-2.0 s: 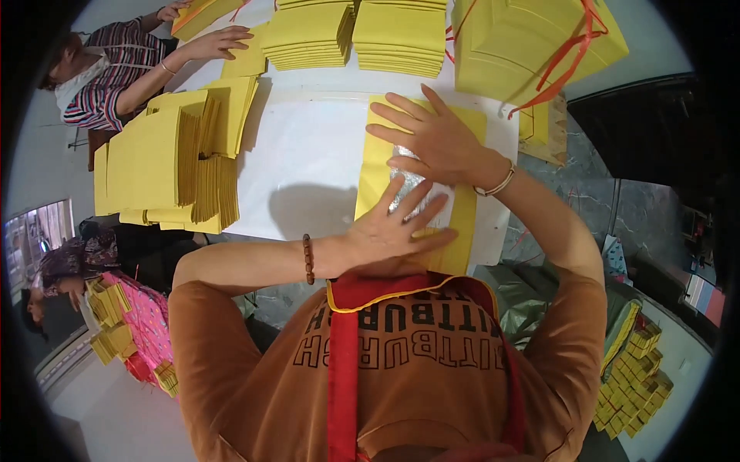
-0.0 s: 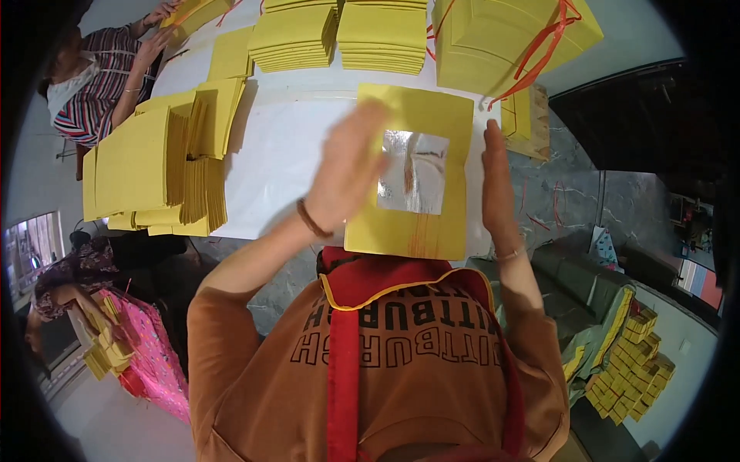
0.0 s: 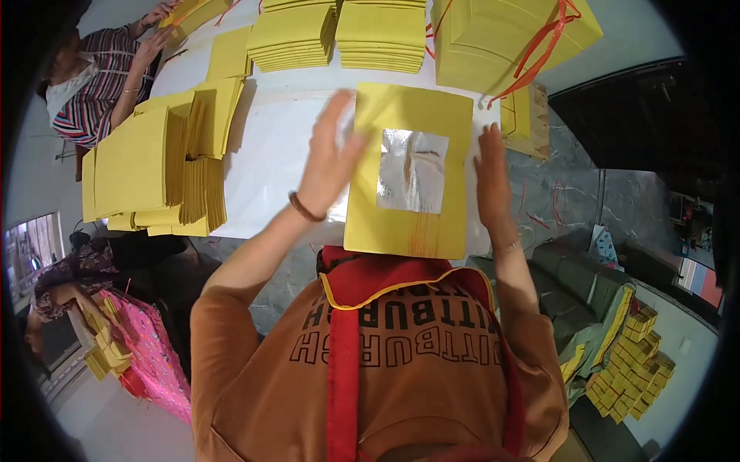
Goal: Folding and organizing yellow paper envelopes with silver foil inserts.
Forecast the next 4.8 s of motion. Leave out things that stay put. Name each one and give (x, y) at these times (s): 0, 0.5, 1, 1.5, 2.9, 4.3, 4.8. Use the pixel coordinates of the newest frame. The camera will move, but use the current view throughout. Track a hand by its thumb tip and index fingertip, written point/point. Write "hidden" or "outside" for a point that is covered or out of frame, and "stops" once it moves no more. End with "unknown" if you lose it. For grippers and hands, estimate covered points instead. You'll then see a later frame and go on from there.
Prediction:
left hand: (362, 152)/(362, 116) (348, 156)/(367, 154) (366, 181)/(370, 136) (397, 258)/(426, 206) (396, 254)/(411, 219) (383, 196)/(378, 201) (380, 195)/(379, 200)
right hand: (480, 155)/(473, 129) (457, 163)/(437, 152) (461, 149)/(460, 111) (399, 149)/(380, 120) (432, 220)/(423, 194) (438, 229)/(435, 185) (457, 210)/(440, 179)

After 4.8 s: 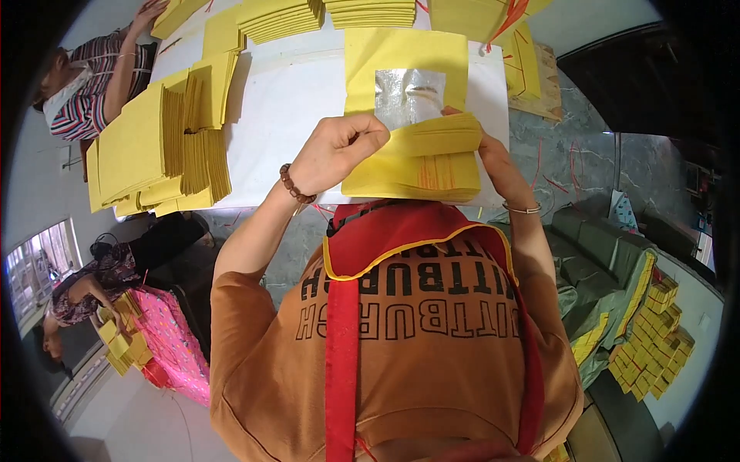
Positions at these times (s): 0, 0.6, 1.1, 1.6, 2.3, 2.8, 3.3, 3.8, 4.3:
left hand: (380, 138)/(380, 145) (379, 146)/(380, 152) (396, 165)/(392, 154) (398, 141)/(393, 141) (390, 140)/(391, 146) (390, 146)/(397, 147) (410, 126)/(428, 103) (387, 88)/(406, 66) (350, 124)/(377, 75)
right hand: (464, 151)/(444, 122) (450, 166)/(439, 126) (451, 165)/(436, 135) (448, 160)/(435, 128) (445, 160)/(435, 126) (449, 161)/(437, 128) (458, 158)/(446, 146) (452, 149)/(424, 133) (454, 135)/(432, 109)

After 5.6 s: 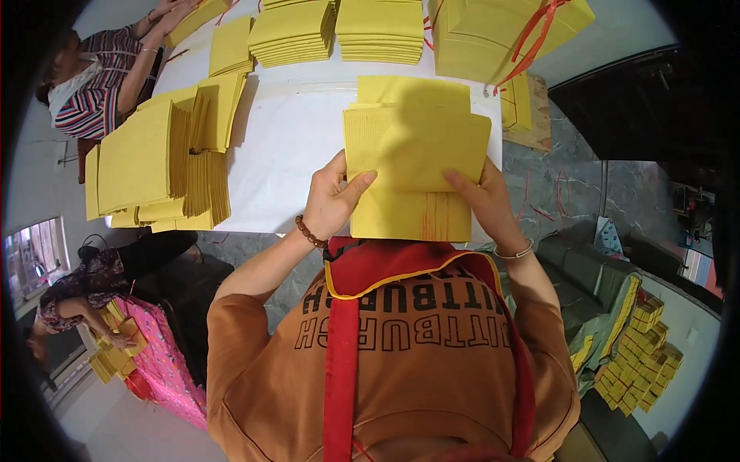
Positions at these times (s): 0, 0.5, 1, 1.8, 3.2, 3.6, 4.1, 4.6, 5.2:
bunch of yellow foil papers: (416, 148) (411, 139) (411, 146) (410, 145) (410, 145) (411, 142) (411, 140) (360, 85) (307, 129)
left hand: (371, 171)/(374, 155) (369, 158)/(352, 119) (365, 163)/(362, 131) (428, 186)/(446, 142) (406, 168)/(401, 112) (407, 186)/(418, 125) (411, 160)/(421, 134) (350, 102)/(366, 67) (320, 151)/(316, 124)
right hand: (450, 170)/(452, 146) (448, 172)/(447, 158) (448, 173)/(446, 160) (445, 171)/(442, 158) (394, 173)/(404, 125) (413, 183)/(432, 126) (423, 182)/(427, 126) (444, 127)/(423, 89) (413, 169)/(405, 135)

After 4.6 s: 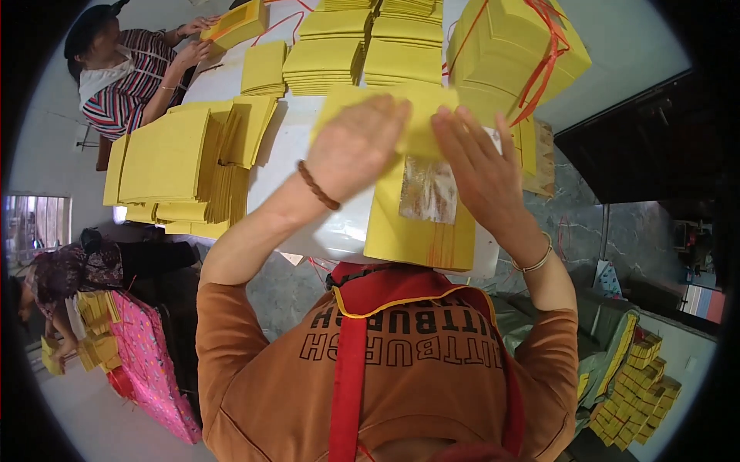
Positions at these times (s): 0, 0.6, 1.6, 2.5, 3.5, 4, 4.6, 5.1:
bunch of yellow foil papers: (387, 121) (328, 158) (335, 147) stops
left hand: (376, 135)/(393, 106) (338, 180)/(336, 154) (356, 165)/(350, 134) (401, 171)/(393, 134) (415, 206)/(420, 170) (412, 204)/(415, 170) stops
right hand: (455, 165)/(439, 130) (424, 203)/(419, 172) unknown

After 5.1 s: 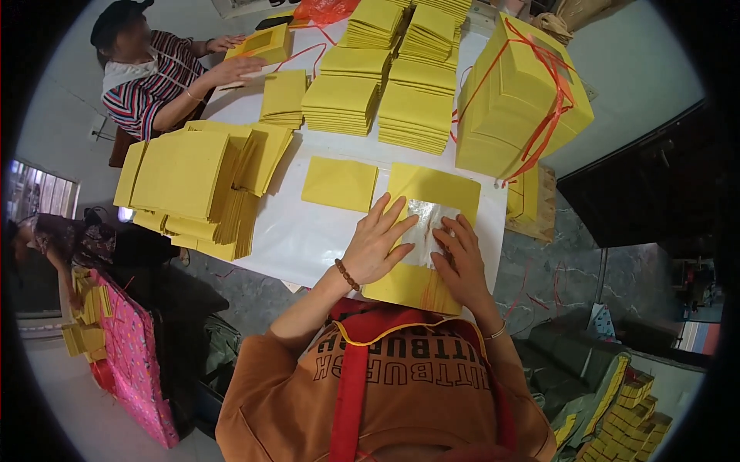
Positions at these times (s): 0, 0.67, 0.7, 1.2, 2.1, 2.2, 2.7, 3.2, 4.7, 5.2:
bunch of yellow foil papers: (425, 233) (429, 230) (429, 233) (430, 227) (428, 225) (429, 226) (432, 228) (429, 244) (431, 229) (420, 260)
left hand: (408, 247)/(415, 218) (406, 295)/(414, 277) (406, 290)/(412, 278) (402, 254)/(399, 255) (395, 248)/(394, 254) (396, 244)/(395, 252) (389, 281)/(409, 245) (385, 260)/(406, 253) (389, 257)/(394, 241) (381, 271)/(384, 264)
right hand: (436, 257)/(437, 234) (458, 247)/(439, 238) (456, 250)/(437, 241) (474, 244)/(439, 246) (456, 255)/(449, 227) (444, 269)/(439, 239) (451, 262)/(444, 240) (455, 277)/(444, 259) (448, 270)/(449, 248) (433, 296)/(423, 270)

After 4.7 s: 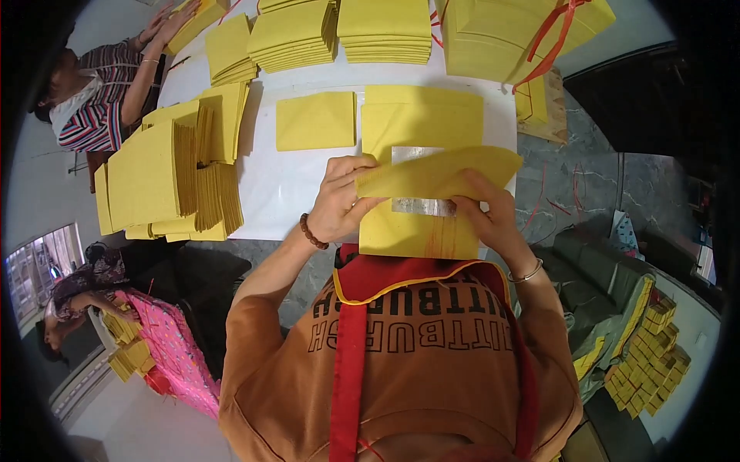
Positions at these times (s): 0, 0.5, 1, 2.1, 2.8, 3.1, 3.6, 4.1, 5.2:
bunch of yellow foil papers: (428, 159) (420, 200) (427, 166) (419, 169) (417, 168) (416, 170) (423, 170) (415, 171) (317, 122)
left hand: (383, 203)/(386, 183) (376, 222)/(378, 212) (375, 187)/(379, 181) (368, 175)/(355, 139) (441, 210)/(459, 165) (435, 209)/(454, 168) (391, 165)/(385, 120) (425, 209)/(436, 162) (322, 143)/(336, 115)
right hand: (456, 205)/(454, 179) (442, 239)/(426, 211) (451, 205)/(463, 162) (453, 201)/(456, 172) (452, 199)/(455, 171) (439, 194)/(452, 155) (395, 202)/(405, 151) (495, 153)/(492, 117) (427, 200)/(425, 165)

